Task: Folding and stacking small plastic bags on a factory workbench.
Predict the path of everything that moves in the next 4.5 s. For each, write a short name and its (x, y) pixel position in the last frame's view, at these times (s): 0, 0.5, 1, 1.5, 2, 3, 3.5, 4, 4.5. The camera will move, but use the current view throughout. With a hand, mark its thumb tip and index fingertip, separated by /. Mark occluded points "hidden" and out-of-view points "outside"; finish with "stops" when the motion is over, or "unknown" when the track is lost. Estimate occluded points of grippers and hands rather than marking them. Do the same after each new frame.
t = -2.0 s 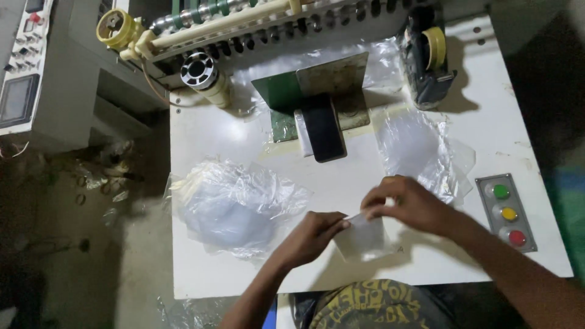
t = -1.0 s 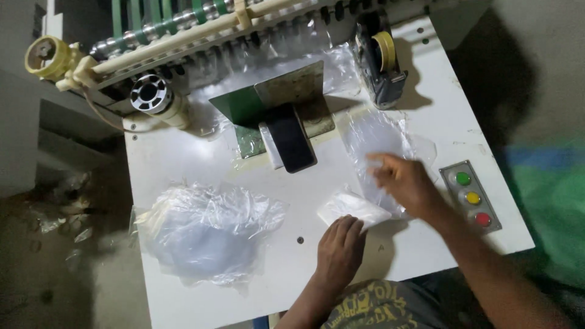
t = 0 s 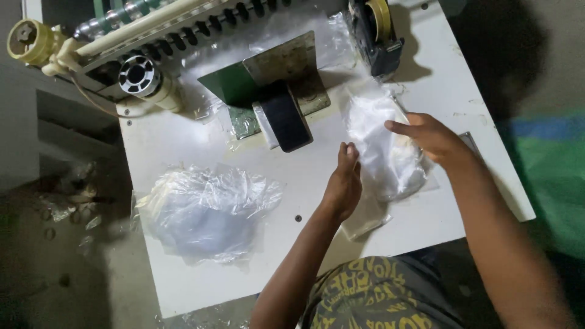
stack of clear plastic bags: (384, 142) (383, 218) (350, 237) (347, 249) (329, 209) (350, 197) (314, 194) (323, 200) (328, 188)
left hand: (348, 144)/(339, 142) (337, 216)/(348, 213) (331, 267)/(341, 285) (333, 257)/(333, 245) (308, 208)/(296, 192) (305, 223)/(315, 226) (324, 199)/(330, 189) (336, 211)/(340, 200) (330, 195)/(310, 170)
right hand: (385, 124)/(387, 121) (393, 228)/(377, 213) (381, 238)/(368, 208) (365, 235)/(350, 250) (333, 230)/(335, 203) (372, 198)/(361, 189) (334, 207)/(332, 194) (357, 214)/(352, 200) (340, 190)/(331, 185)

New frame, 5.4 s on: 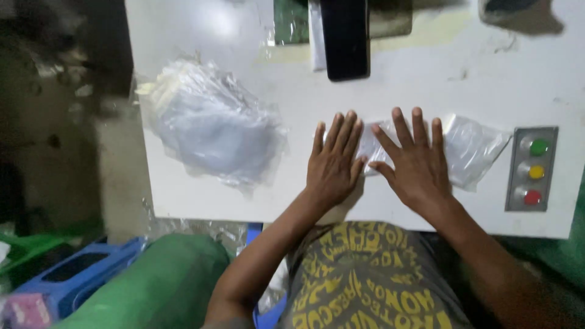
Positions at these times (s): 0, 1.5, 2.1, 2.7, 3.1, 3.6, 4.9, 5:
folded packet of clear plastic bags: (472, 150) (472, 150) (472, 150) (472, 150) (495, 174) hidden hidden hidden
stack of clear plastic bags: (373, 149) (386, 119) (387, 150) (461, 183) (516, 156) hidden hidden hidden
left hand: (363, 157)/(361, 122) (356, 142)/(375, 127) (373, 168)/(390, 158) (450, 186)/(460, 182) (514, 161)/(497, 131) outside (413, 33)/(411, 2) outside
right hand: (369, 165)/(376, 127) outside (516, 6)/(505, 16) (448, 185)/(473, 180) (512, 180)/(559, 162) outside unknown

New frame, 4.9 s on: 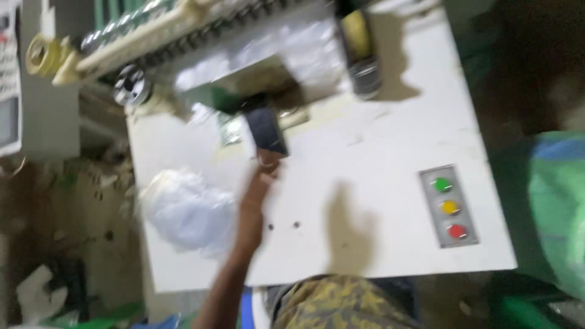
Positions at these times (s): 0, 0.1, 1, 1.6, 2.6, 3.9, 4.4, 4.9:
stack of clear plastic bags: hidden hidden (163, 136) (218, 278) (280, 315) (294, 275) (260, 277) (251, 291)
stack of clear plastic bags: hidden hidden (297, 98) (327, 195) stops
single clear plastic bag: hidden hidden hidden hidden hidden hidden (202, 290) (227, 273)
left hand: (264, 185)/(267, 164) (181, 178)/(189, 165) (161, 145)/(164, 142) (209, 280)/(208, 281) outside (194, 287)/(191, 272) (191, 288)/(200, 283) (217, 304)/(217, 279)

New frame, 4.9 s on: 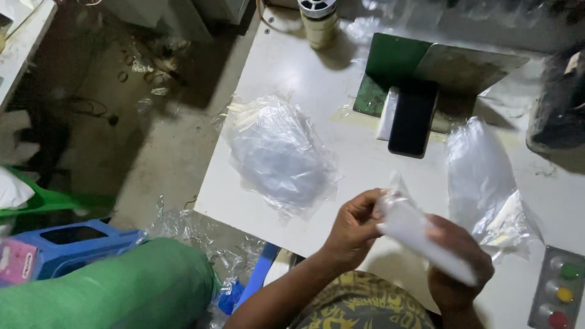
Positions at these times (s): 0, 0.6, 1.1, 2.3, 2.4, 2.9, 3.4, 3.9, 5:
stack of clear plastic bags: (422, 238) (395, 199) (397, 226) (389, 240) (388, 248) (398, 263) (393, 188) (417, 213) (435, 249)
single clear plastic bag: (395, 203) (397, 198) (398, 225) hidden hidden hidden hidden hidden hidden
left hand: (391, 228)/(396, 204) (413, 249)/(434, 245) (394, 234)/(392, 200) (392, 229)/(391, 212) (392, 232)/(388, 222) (394, 247)/(402, 237) (400, 213)/(416, 208) (408, 235)/(421, 230) (481, 184)/(455, 175)
right hand: (433, 236)/(422, 228) (423, 232)/(416, 222) (410, 213)/(401, 214) (404, 233)/(404, 216) (401, 236)/(401, 225) (408, 252)/(407, 251) outside outside (479, 190)/(501, 181)

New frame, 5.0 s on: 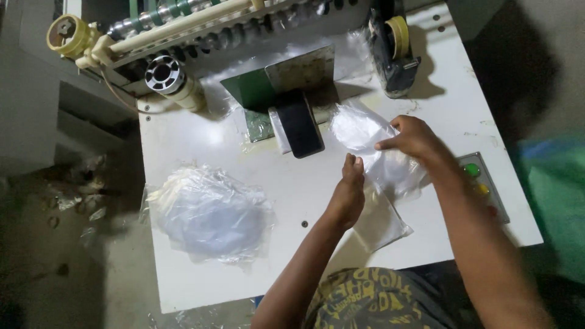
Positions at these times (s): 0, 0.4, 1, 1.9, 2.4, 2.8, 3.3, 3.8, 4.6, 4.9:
stack of clear plastic bags: (377, 146) (373, 140) (356, 285) (347, 246) (334, 216) (376, 179) (362, 196) (383, 179) (363, 213) (317, 204)
single clear plastic bag: hidden hidden hidden hidden hidden (242, 219) (322, 222) (366, 183) (324, 207) (298, 209)
left hand: (356, 148)/(348, 148) (376, 145)/(342, 146) (336, 282)/(344, 285) (318, 236)/(312, 229) (293, 220)/(286, 201) (242, 227)/(244, 227) (312, 236)/(319, 231) (324, 211)/(326, 201) (323, 221)/(319, 214) (329, 204)/(330, 196)
right hand: (376, 146)/(388, 129) (371, 127)/(367, 120) (377, 293)/(365, 280) (348, 240)/(349, 242) (334, 232)/(330, 215) (366, 191)/(367, 180) (366, 204)/(374, 204) (411, 187)/(412, 182) (364, 210)/(351, 203) (348, 213)/(343, 208)

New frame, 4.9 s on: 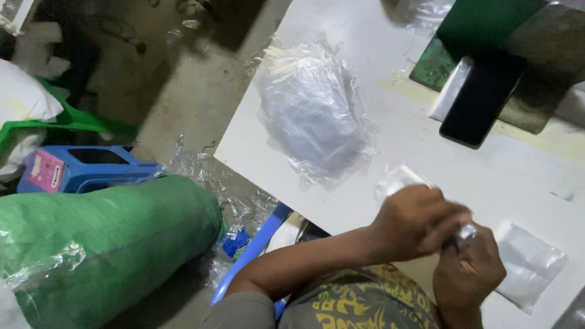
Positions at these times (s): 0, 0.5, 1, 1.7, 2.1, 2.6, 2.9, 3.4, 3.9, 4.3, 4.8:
stack of clear plastic bags: (425, 196) (436, 204) (441, 219) (423, 227) (425, 229) (419, 232) (418, 251) (422, 254) (483, 224) (480, 220) (479, 222)
single clear plastic bag: (411, 187) (436, 204) (441, 219) hidden hidden hidden hidden hidden hidden hidden hidden
left hand: (463, 218)/(469, 212) (456, 263)/(478, 239) (429, 236)/(439, 188) (417, 226)/(415, 180) (422, 226)/(426, 204) (414, 218)/(410, 213) (408, 231)/(414, 231) (423, 229)/(420, 226) (451, 223)/(475, 225) (446, 224)/(468, 227) (471, 253)/(482, 255)
right hand: (451, 232)/(455, 226) (457, 223)/(451, 219) (477, 226)/(493, 201) (468, 127)/(512, 113) (458, 97)/(508, 103) (428, 225)/(429, 207) (425, 243)/(416, 241) (433, 237)/(436, 237) outside outside (474, 260)/(479, 260)

